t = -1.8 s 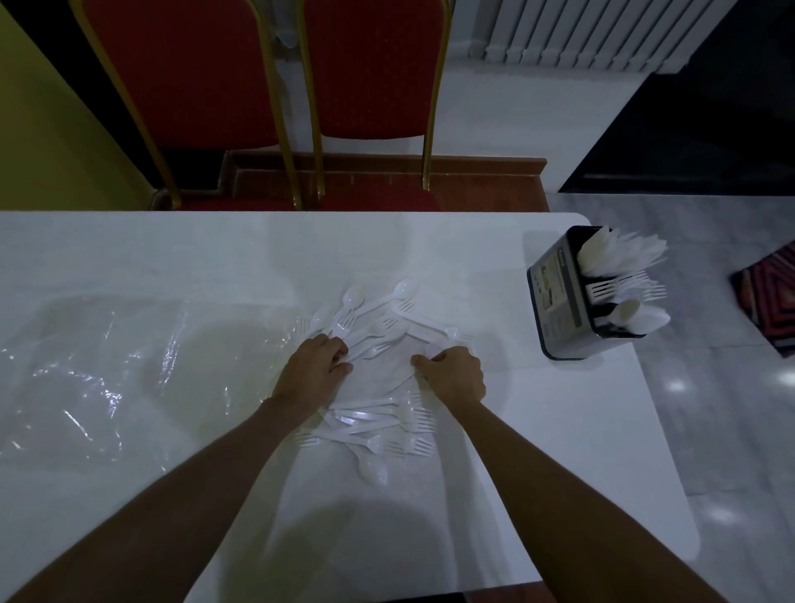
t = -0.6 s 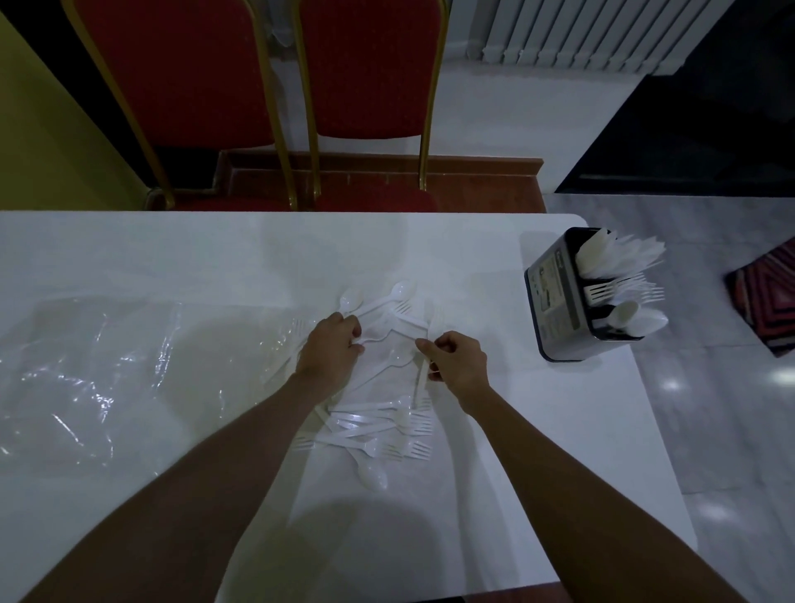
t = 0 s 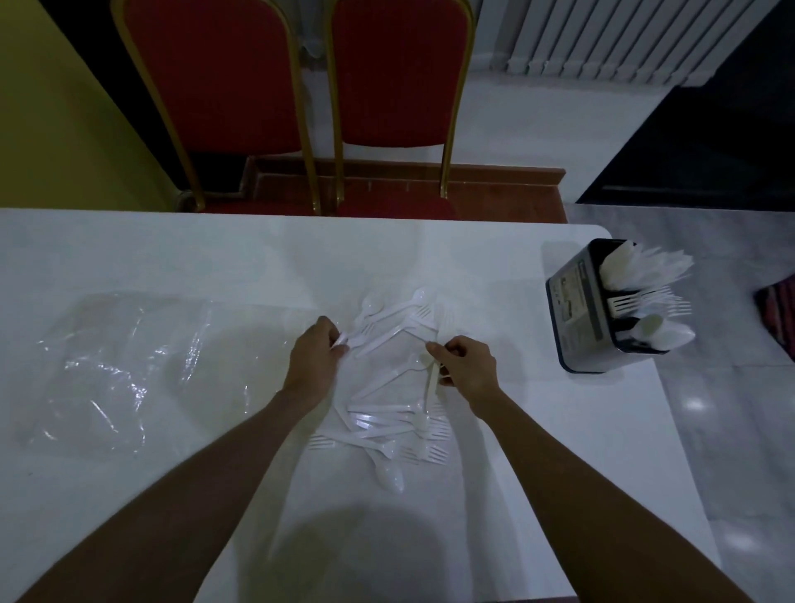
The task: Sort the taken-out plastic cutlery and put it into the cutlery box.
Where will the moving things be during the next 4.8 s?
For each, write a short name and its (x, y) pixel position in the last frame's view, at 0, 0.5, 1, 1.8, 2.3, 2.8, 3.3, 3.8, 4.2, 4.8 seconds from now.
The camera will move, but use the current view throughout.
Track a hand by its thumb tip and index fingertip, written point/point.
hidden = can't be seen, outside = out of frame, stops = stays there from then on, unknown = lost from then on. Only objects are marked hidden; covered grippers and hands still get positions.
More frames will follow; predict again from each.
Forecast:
bunch of white plastic forks: (352, 333) (339, 333) (297, 340) (321, 356) (394, 325) (602, 223) (644, 262) (641, 291) (654, 301) (654, 301)
bunch of white plastic forks: (434, 373) (422, 371) (396, 359) (402, 343) (486, 321) (741, 264) (683, 280) (671, 285) (680, 281) (671, 298)
left hand: (344, 348)/(335, 343) (328, 348)/(329, 346) (284, 341)/(283, 342) (313, 363)/(302, 373) (394, 326)/(394, 338) (595, 253)/(609, 256) (663, 287)/(655, 286) (630, 315)/(618, 306) (594, 316)/(615, 289) (409, 360)/(422, 345)
right hand: (430, 344)/(442, 361) (417, 339)/(427, 356) (388, 334)/(399, 348) (390, 357)/(397, 358) (465, 341)/(470, 340) (715, 273)/(727, 276) (663, 295)/(690, 304) (656, 309)/(702, 311) (706, 280)/(696, 284) (499, 344)/(495, 340)

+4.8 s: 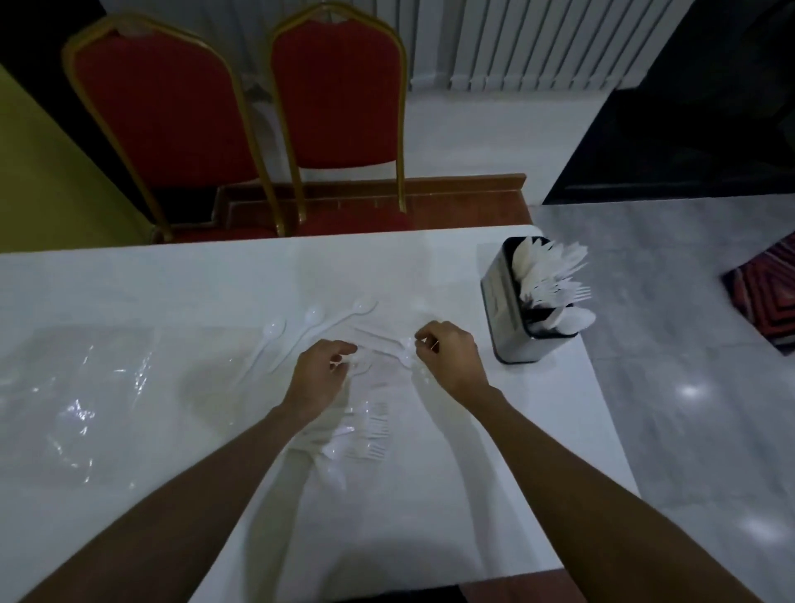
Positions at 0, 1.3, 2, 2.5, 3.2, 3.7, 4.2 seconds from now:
bunch of white plastic forks: (352, 425) (348, 419) (337, 418) (341, 424) (330, 426) (293, 386) (283, 378)
bunch of white plastic forks: hidden (385, 360) (384, 368) (380, 372) (376, 378) (343, 410) (340, 429)
left hand: (341, 365)/(353, 350) (316, 413)/(315, 405) (306, 426)/(307, 411) (314, 438)/(298, 431) (304, 446)/(292, 437) (288, 397)/(280, 408) (278, 390)/(273, 405)
right hand: (422, 343)/(420, 339) (385, 352)/(393, 353) (385, 397)/(389, 387) (383, 399)/(379, 385) (377, 403)/(375, 393) (356, 427)/(351, 423) (342, 426)/(329, 423)

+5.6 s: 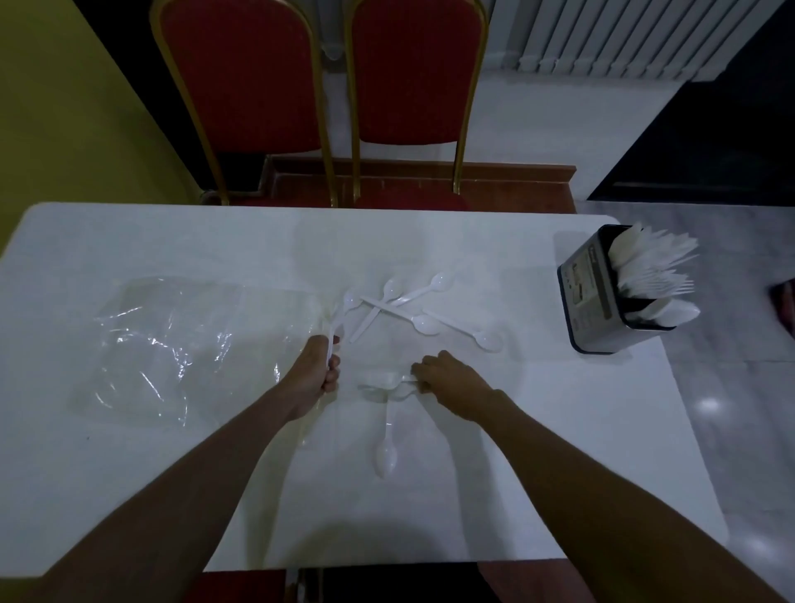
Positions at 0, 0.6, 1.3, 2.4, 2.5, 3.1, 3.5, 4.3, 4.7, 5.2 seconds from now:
bunch of white plastic forks: (333, 333) (470, 237) (623, 235) (633, 251) (630, 253) (643, 268) (643, 274) (639, 273) (637, 267) (653, 273)
bunch of white plastic forks: (397, 383) (567, 259) (743, 249) (678, 260) (676, 258) (691, 252) (691, 249) (689, 256) (694, 247) (686, 258)
left hand: (326, 344)/(341, 345) (464, 265)/(481, 278) (634, 258)/(633, 257) (634, 280)/(624, 290) (636, 283)/(626, 281) (639, 289)/(618, 279) (649, 294)/(632, 285) (647, 299)/(623, 285) (641, 282)/(625, 274) (644, 286)/(635, 280)
right hand: (425, 382)/(419, 378) (538, 283)/(549, 295) (704, 280)/(713, 269) (665, 279)/(687, 286) (668, 279)/(683, 278) (676, 279)/(693, 268) (677, 278)/(689, 267) (680, 284)/(694, 271) (695, 258)/(728, 233) (731, 239)/(700, 276)

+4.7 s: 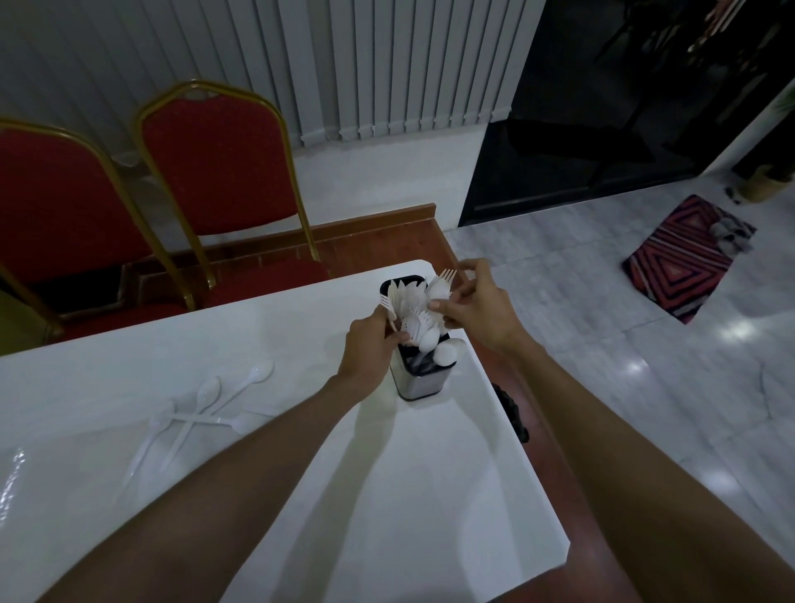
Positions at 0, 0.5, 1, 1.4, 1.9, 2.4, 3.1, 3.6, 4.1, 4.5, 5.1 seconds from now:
bunch of white plastic spoons: (157, 430) (157, 430) (157, 430) (157, 430) (157, 430) (157, 430) (150, 421) (190, 394) (208, 390) (245, 395) (241, 385)
bunch of white plastic spoons: hidden hidden hidden hidden (261, 423) (261, 423) (233, 406) (251, 410) (255, 396) (263, 403) (289, 421)
left hand: (407, 333)/(393, 329) (410, 337)/(398, 335) (406, 340)/(396, 337) (359, 349)/(357, 343) (191, 439)/(192, 436) (194, 550)/(194, 540) (137, 440)/(128, 443) (181, 428)/(169, 415) (197, 423)/(188, 424) (215, 437)/(218, 424) (230, 413)/(227, 407)
right hand: (428, 306)/(455, 275) (439, 287)/(450, 315) (438, 311)/(443, 309) (437, 300)/(444, 283) (272, 406)/(265, 403) (235, 465)/(228, 463) (219, 430)/(221, 423) (257, 418)/(260, 421) (267, 416)/(272, 400) (269, 422)/(273, 413) (280, 418)/(293, 430)

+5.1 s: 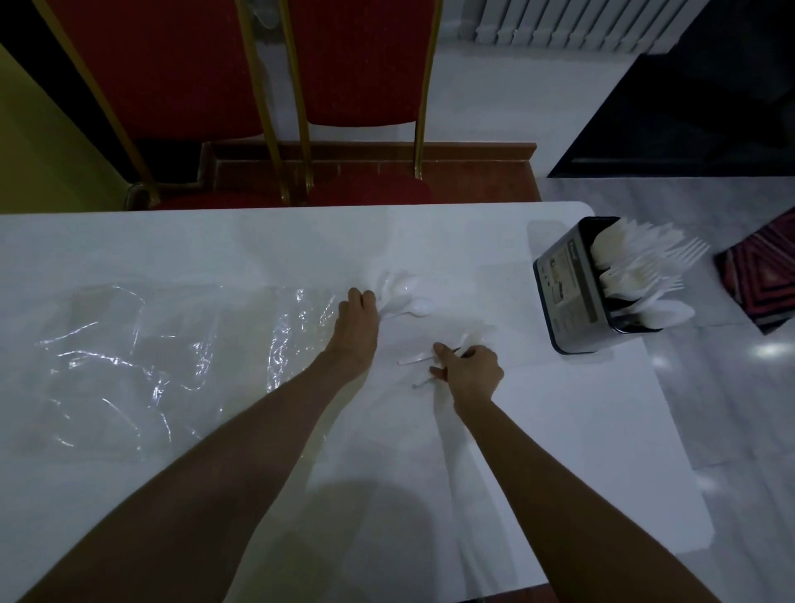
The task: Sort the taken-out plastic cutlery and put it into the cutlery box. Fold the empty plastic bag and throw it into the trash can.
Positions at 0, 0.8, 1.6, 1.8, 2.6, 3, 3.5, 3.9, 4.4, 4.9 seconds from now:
clear plastic bag: (183, 370) (183, 370) (183, 370) (183, 370) (183, 370) (183, 370) (183, 370) (183, 370) (219, 361) (249, 378)
bunch of white plastic spoons: (393, 298) (411, 295) (606, 229) (597, 241) (633, 293) (646, 316) (653, 318) (653, 318) hidden hidden
bunch of white plastic spoons: (457, 348) (510, 310) (737, 297) (734, 295) (679, 310) (689, 317) (710, 320) (710, 320) hidden hidden
left hand: (377, 325)/(371, 318) (403, 318)/(412, 319) (604, 253)/(623, 254) (603, 260)/(622, 263) (637, 313)/(627, 299) (626, 327)/(632, 296) (594, 322)/(599, 294) (416, 351)/(419, 326) (244, 447)/(229, 422) (195, 449)/(173, 424)
right hand: (437, 342)/(450, 357) (482, 332)/(491, 337) (681, 302)/(689, 317) (673, 297)/(685, 316) (659, 317)/(679, 311) (670, 336)/(687, 323) (699, 330)/(705, 304) (516, 358)/(488, 342) (310, 387)/(276, 359) (277, 389)/(284, 386)

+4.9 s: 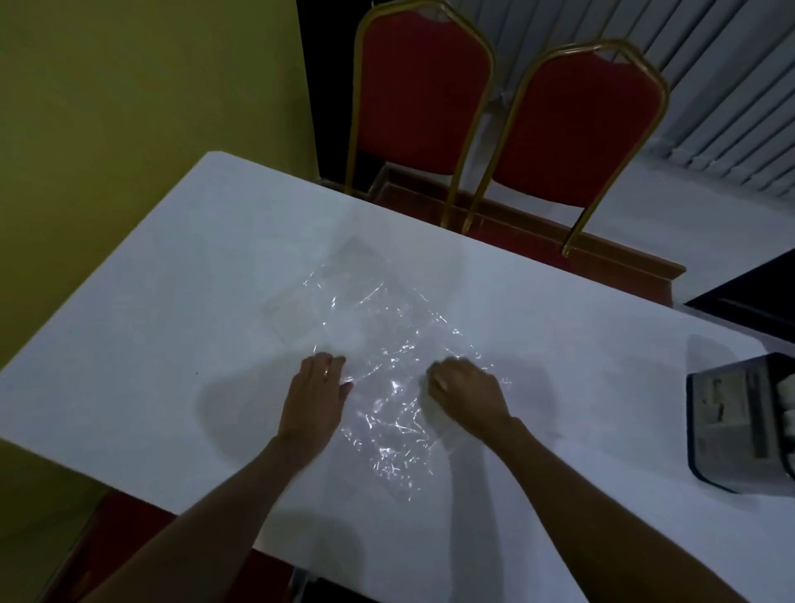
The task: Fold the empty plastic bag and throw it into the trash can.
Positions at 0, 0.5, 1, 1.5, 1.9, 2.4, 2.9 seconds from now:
clear plastic bag: (379, 361) (372, 379) (388, 369) (417, 341) (426, 336) (528, 328) outside
left hand: (346, 394)/(340, 366) (316, 368)/(284, 366) (339, 390)/(329, 360) (354, 318)/(350, 315) (354, 278)/(351, 290) (480, 335)/(474, 310) outside
right hand: (433, 376)/(434, 377) (426, 333)/(424, 331) (457, 334)/(467, 317) (488, 342)/(492, 329) (497, 344)/(498, 344) (621, 362)/(631, 352) outside

